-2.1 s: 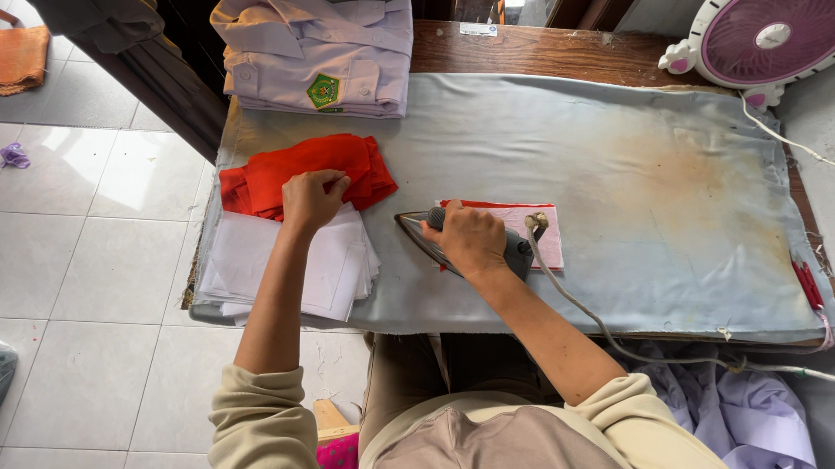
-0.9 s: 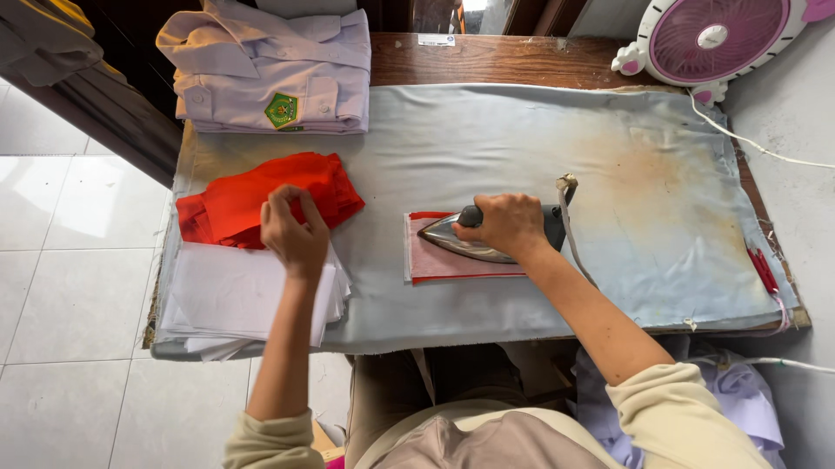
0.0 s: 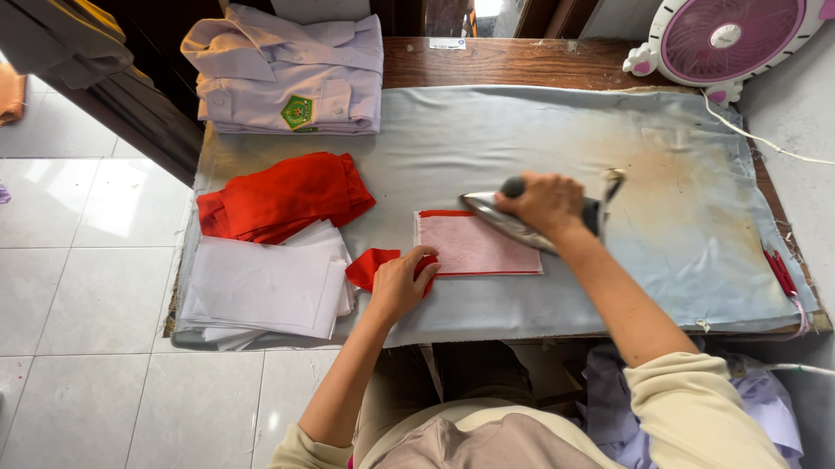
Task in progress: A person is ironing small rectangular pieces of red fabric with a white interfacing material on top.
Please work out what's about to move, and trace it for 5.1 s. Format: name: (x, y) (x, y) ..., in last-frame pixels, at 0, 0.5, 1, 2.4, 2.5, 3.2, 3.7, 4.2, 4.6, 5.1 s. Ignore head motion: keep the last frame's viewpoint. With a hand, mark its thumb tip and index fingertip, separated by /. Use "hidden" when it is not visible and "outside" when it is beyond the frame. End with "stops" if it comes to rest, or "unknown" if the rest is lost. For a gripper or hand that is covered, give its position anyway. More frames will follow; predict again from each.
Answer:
grey electric iron: (538, 215) (626, 202) (626, 202) (626, 202) (626, 202) (620, 203) stops
red fabric rectangle: (385, 271) (487, 288) (473, 252) (475, 241) stops
white interfacing sheet: (264, 285) (264, 285) (264, 285) (264, 285) (264, 285) (264, 285) (264, 285) (267, 284) (403, 301) (479, 310)
left hand: (437, 266)/(434, 255) (511, 244)/(530, 213) (430, 229)/(428, 226) (489, 259)/(491, 231) (492, 261)/(493, 233) (523, 270)/(531, 244) (405, 279)/(400, 257) (288, 295)/(287, 294) (329, 294)/(338, 296) (425, 307)/(420, 301)
right hand: (491, 202)/(526, 196) (507, 288)/(493, 238) (532, 236)/(531, 234) (530, 224)/(539, 220) (550, 210)/(563, 207) (611, 204)/(631, 180) (573, 212)/(612, 169) (490, 272)/(498, 233) (506, 264)/(502, 226) (530, 304)/(530, 295)

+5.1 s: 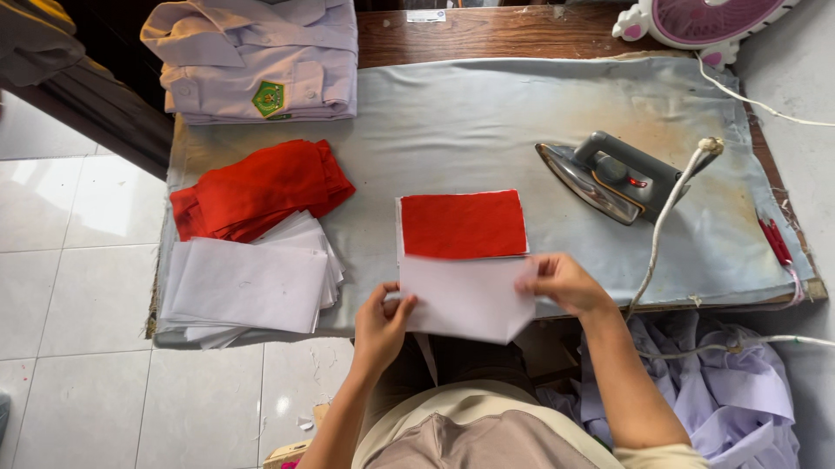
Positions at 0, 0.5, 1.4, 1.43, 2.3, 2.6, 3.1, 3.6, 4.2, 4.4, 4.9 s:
white interfacing sheet: (466, 297) (463, 224) (461, 224) (461, 225) (464, 224) (462, 223) (464, 220) (462, 222) (460, 229) stops
left hand: (410, 297)/(406, 291) (417, 236)/(407, 237) (417, 234)/(406, 199) (427, 234)/(419, 199) (467, 243)/(464, 212) (469, 259)/(471, 240) (440, 255)/(452, 249) (453, 249)/(454, 234) (471, 242)/(470, 206) (455, 245)/(442, 207) (455, 253)/(425, 206)
right hand: (517, 288)/(517, 279) (504, 205)/(522, 194) (506, 245)/(502, 207) (506, 246)/(500, 208) (526, 245)/(521, 248) (523, 240)/(523, 243) (525, 246)/(522, 250) (527, 253)/(518, 252) (466, 236)/(473, 201) (488, 247)/(505, 212) (576, 152)/(618, 155)

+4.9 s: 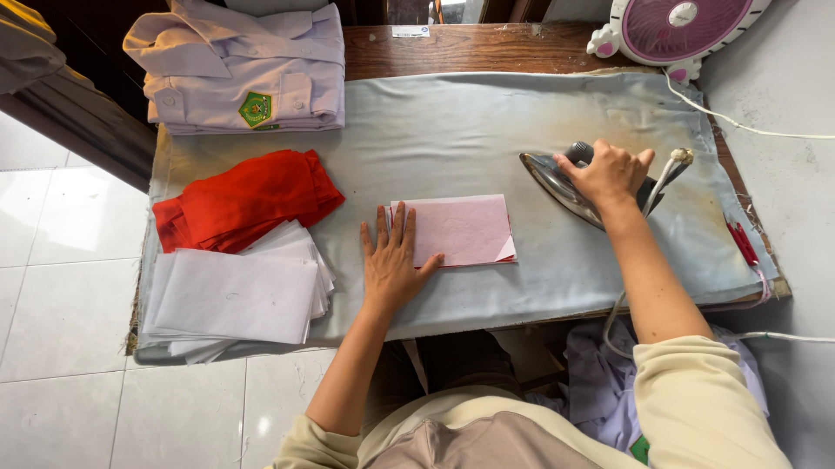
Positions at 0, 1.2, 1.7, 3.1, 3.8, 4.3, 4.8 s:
grey electric iron: (587, 186) (480, 222) (482, 217) (473, 185) (434, 215) stops
left hand: (443, 257)/(412, 212) (440, 263)/(389, 213) (439, 258)/(389, 210) (416, 283)/(415, 264) (406, 280)/(408, 265) stops
right hand: (557, 158)/(596, 162) (444, 197)/(487, 197) (444, 200)/(484, 195) (432, 170)/(475, 166) (393, 212)/(426, 197) (393, 211)/(427, 196) (391, 202)/(423, 193)

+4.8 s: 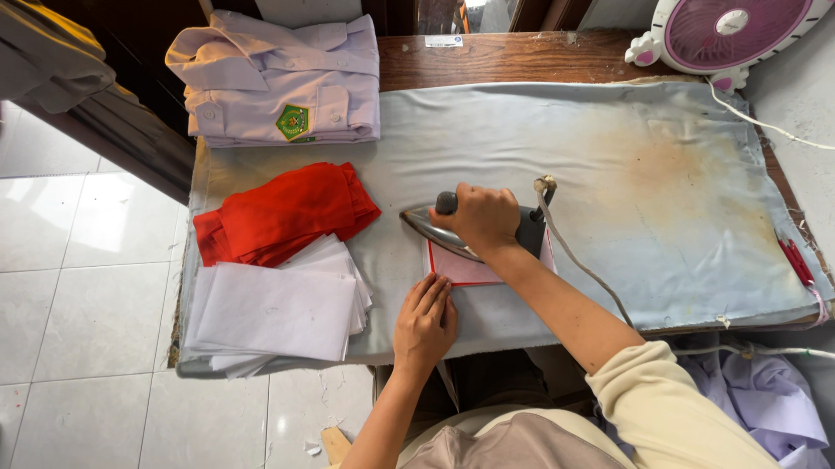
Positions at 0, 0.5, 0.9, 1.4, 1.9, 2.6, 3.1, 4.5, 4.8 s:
grey electric iron: (476, 228) (483, 266) (479, 267) (478, 267) (476, 267) (469, 282) (474, 285) (577, 242) (513, 217)
left hand: (448, 297)/(449, 284) (433, 304)/(437, 299) (412, 304)/(428, 309) (409, 307)/(424, 309) (408, 308)/(424, 311) (385, 315)/(406, 315) (388, 314)/(409, 315) (446, 274)/(431, 243) (476, 313)/(470, 285)
right hand: (434, 217)/(466, 208) (434, 252)/(472, 239) (432, 260)/(470, 247) (432, 260)/(469, 247) (430, 261)/(465, 246) (423, 278)/(457, 265) (423, 288)/(459, 271) (530, 232)/(573, 224) (464, 218)/(502, 197)

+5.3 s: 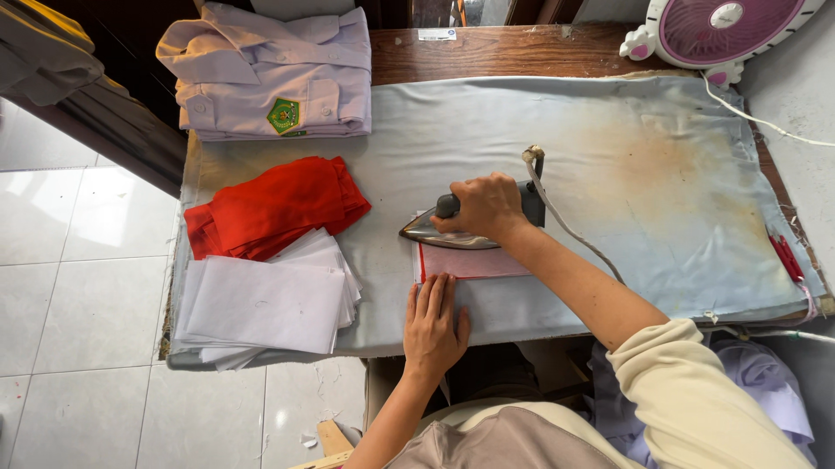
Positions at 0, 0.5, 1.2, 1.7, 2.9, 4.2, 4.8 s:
grey electric iron: (476, 219) (475, 185) (461, 272) (607, 211) (644, 205) stops
red fabric rectangle: (275, 206) (275, 206) (275, 205) (279, 202) (513, 333) (478, 243) (481, 242)
left hand: (462, 309)/(452, 277) (450, 317)/(451, 295) (322, 222)/(327, 210) (320, 213)/(319, 209) (455, 343)/(456, 324) (431, 249)/(419, 256) (448, 273)/(441, 240)
right hand: (437, 224)/(462, 203) (432, 186)/(466, 171) (426, 292)/(451, 267) (578, 196)/(612, 189) (554, 317)/(557, 317) (535, 225)/(555, 211) (534, 249)/(559, 221)

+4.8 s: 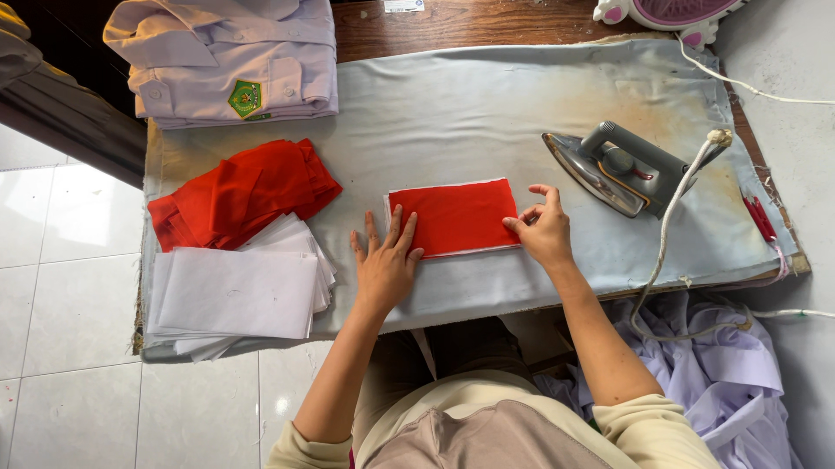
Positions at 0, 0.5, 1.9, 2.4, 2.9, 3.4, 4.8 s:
white interfacing sheet: (237, 292) (237, 292) (237, 292) (237, 292) (240, 284) (310, 234) (455, 220)
left hand: (420, 250)/(412, 217) (427, 245)/(420, 213) (458, 247)/(447, 208) (313, 304)/(290, 289) (284, 305)/(285, 305) (264, 295)/(286, 281) (405, 232)/(394, 219)
right hand: (508, 222)/(531, 192) (510, 230)/(533, 197) (493, 249)/(517, 215) (473, 258)/(490, 215) (469, 257)/(444, 256) outside (504, 196)/(515, 189)

